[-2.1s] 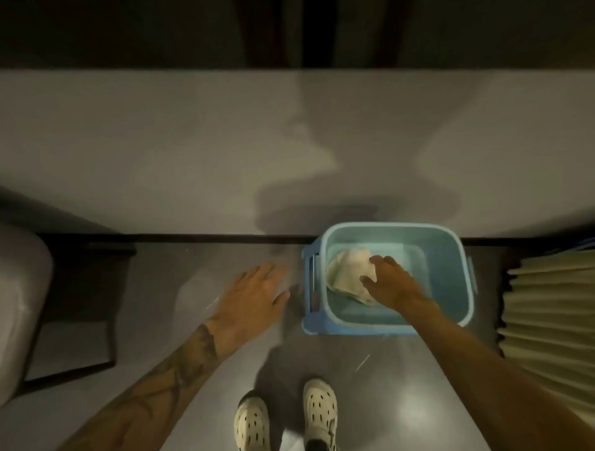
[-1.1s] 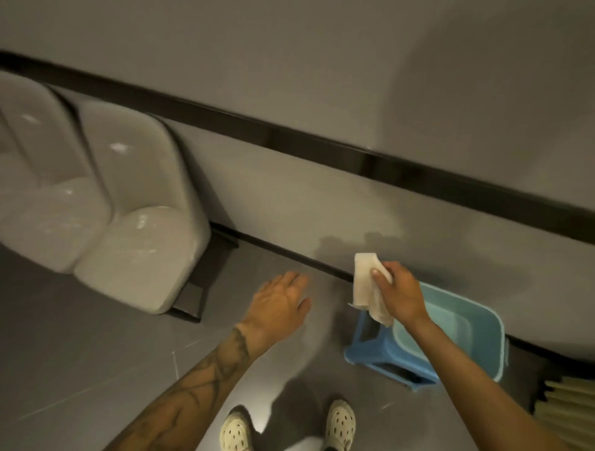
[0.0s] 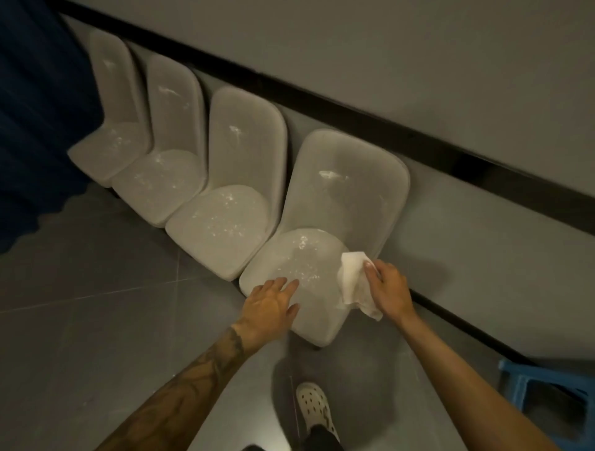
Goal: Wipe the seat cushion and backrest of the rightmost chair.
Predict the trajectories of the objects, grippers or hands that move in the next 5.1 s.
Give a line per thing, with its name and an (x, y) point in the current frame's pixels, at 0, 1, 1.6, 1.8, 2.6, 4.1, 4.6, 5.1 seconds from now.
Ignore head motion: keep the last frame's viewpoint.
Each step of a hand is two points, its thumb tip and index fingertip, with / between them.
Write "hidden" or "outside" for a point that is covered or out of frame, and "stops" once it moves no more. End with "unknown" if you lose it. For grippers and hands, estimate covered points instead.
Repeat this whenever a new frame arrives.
white towel: (357, 282) (321, 294) (327, 301) (334, 290) (315, 289) (336, 271) (322, 268) (317, 265)
left hand: (298, 302)/(296, 276) (276, 289)/(277, 277) (275, 283)/(274, 271) (275, 282)/(274, 268) (273, 280)/(271, 266) stops
right hand: (367, 264)/(364, 274) (325, 295)/(332, 286) (313, 297)/(318, 283) (322, 281)/(329, 268) (313, 290)/(318, 279) (329, 265)/(335, 254) (315, 264)/(319, 253) (310, 263)/(313, 250)

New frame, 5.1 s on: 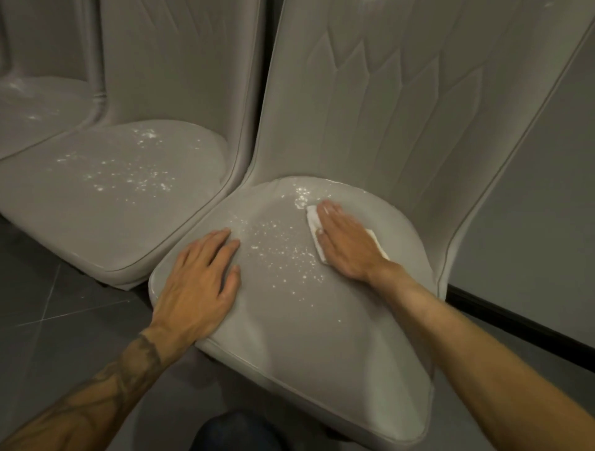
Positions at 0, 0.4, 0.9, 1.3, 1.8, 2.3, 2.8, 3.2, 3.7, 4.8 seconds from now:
white towel: (338, 236) (326, 226) (342, 214) (320, 200) (291, 201) (252, 222) (254, 225) (234, 231) (254, 228) (266, 287)
left hand: (236, 268)/(234, 244) (236, 268)/(234, 244) (236, 269)/(234, 244) (235, 269)/(234, 244) (233, 268)/(234, 243) (232, 270)/(229, 245) (190, 257)/(183, 244) (184, 250)/(181, 240) stops
right hand: (325, 228)/(327, 204) (316, 220)/(318, 198) (333, 210)/(335, 190) (315, 197)/(316, 178) (276, 195)/(280, 176) (242, 218)/(240, 195) (250, 221)/(242, 198) (232, 226)/(224, 202) (247, 223)/(244, 199) (266, 288)/(251, 256)

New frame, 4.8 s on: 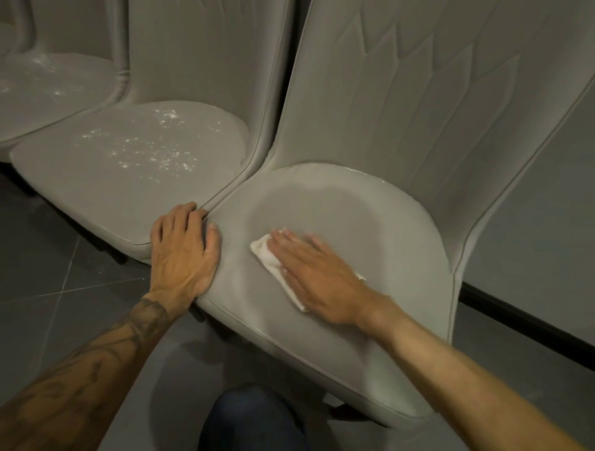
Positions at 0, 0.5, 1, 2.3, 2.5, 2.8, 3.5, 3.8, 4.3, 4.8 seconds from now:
white towel: (286, 268) (313, 286) (354, 311) (223, 280) (250, 240) (400, 226) (397, 197) (375, 182) (370, 181) (333, 173)
left hand: (211, 229)/(202, 221) (213, 229)/(202, 220) (212, 229)/(201, 218) (192, 220)/(201, 218) (196, 223)/(199, 223) (222, 203)/(217, 210) (256, 198)/(253, 194) stops
right hand: (287, 268)/(273, 237) (322, 290)/(305, 257) (363, 326)/(353, 285) (209, 288)/(208, 240) (243, 237)/(247, 202) (394, 232)/(407, 217) (396, 202)/(399, 183) (372, 181)/(377, 172) (362, 176)/(374, 175) (324, 166)/(329, 168)

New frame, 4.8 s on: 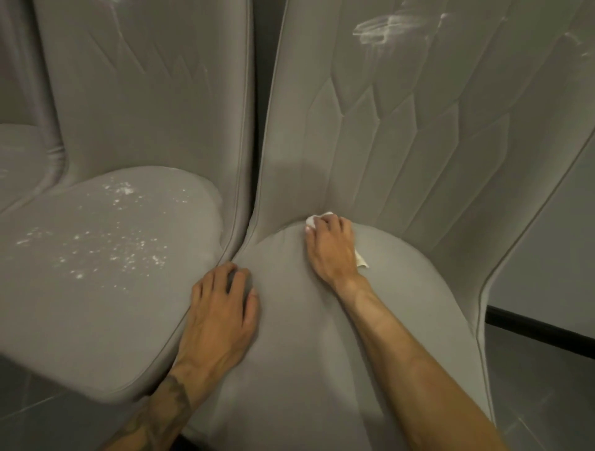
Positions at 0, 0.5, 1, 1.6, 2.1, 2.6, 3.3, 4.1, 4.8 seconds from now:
white towel: (324, 232) (321, 232) (305, 234) (296, 238) (325, 229) (352, 230) (373, 233) (407, 252) (313, 227)
right hand: (313, 229)/(317, 226) (324, 226)/(326, 224) (301, 226)/(298, 227) (295, 236)/(293, 228) (322, 232)/(320, 220) (352, 232)/(346, 223) (370, 238)/(369, 232) (408, 255)/(409, 246) (313, 230)/(309, 220)

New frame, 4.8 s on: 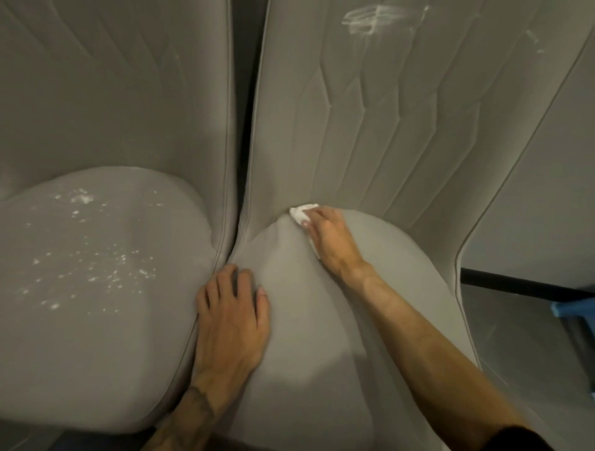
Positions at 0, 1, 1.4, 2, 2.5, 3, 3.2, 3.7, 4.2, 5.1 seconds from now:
white towel: (304, 218) (518, 21) (517, 29) (520, 6) outside outside (470, 12) outside outside outside
left hand: (255, 292)/(245, 280) (320, 34)/outside stops
right hand: (306, 221)/(299, 211) (506, 45)/outside (503, 63)/(547, 12) (501, 21)/outside outside outside (450, 24)/outside outside outside outside

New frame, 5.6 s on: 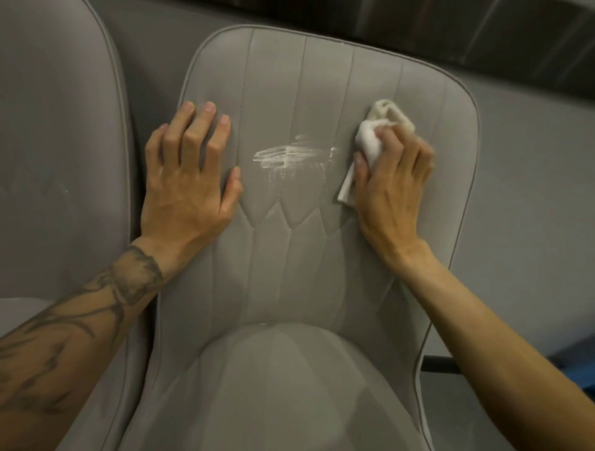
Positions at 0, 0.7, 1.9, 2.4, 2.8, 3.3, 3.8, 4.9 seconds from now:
white towel: (376, 140) (380, 117) (332, 149) (329, 147) (331, 111) (317, 70) (252, 142) (291, 115)
left hand: (229, 166)/(211, 114) (229, 166)/(213, 115) (226, 165)/(214, 115) (225, 166)/(213, 114) (224, 165)/(213, 115) (212, 166)/(215, 114) (199, 163)/(206, 114) (199, 164)/(208, 116)
right hand: (362, 153)/(384, 131) (367, 132)/(390, 110) (330, 163)/(340, 139) (330, 157)/(336, 135) (329, 125)/(337, 101) (315, 80)/(334, 57) (248, 158)/(257, 129) (284, 129)/(299, 104)

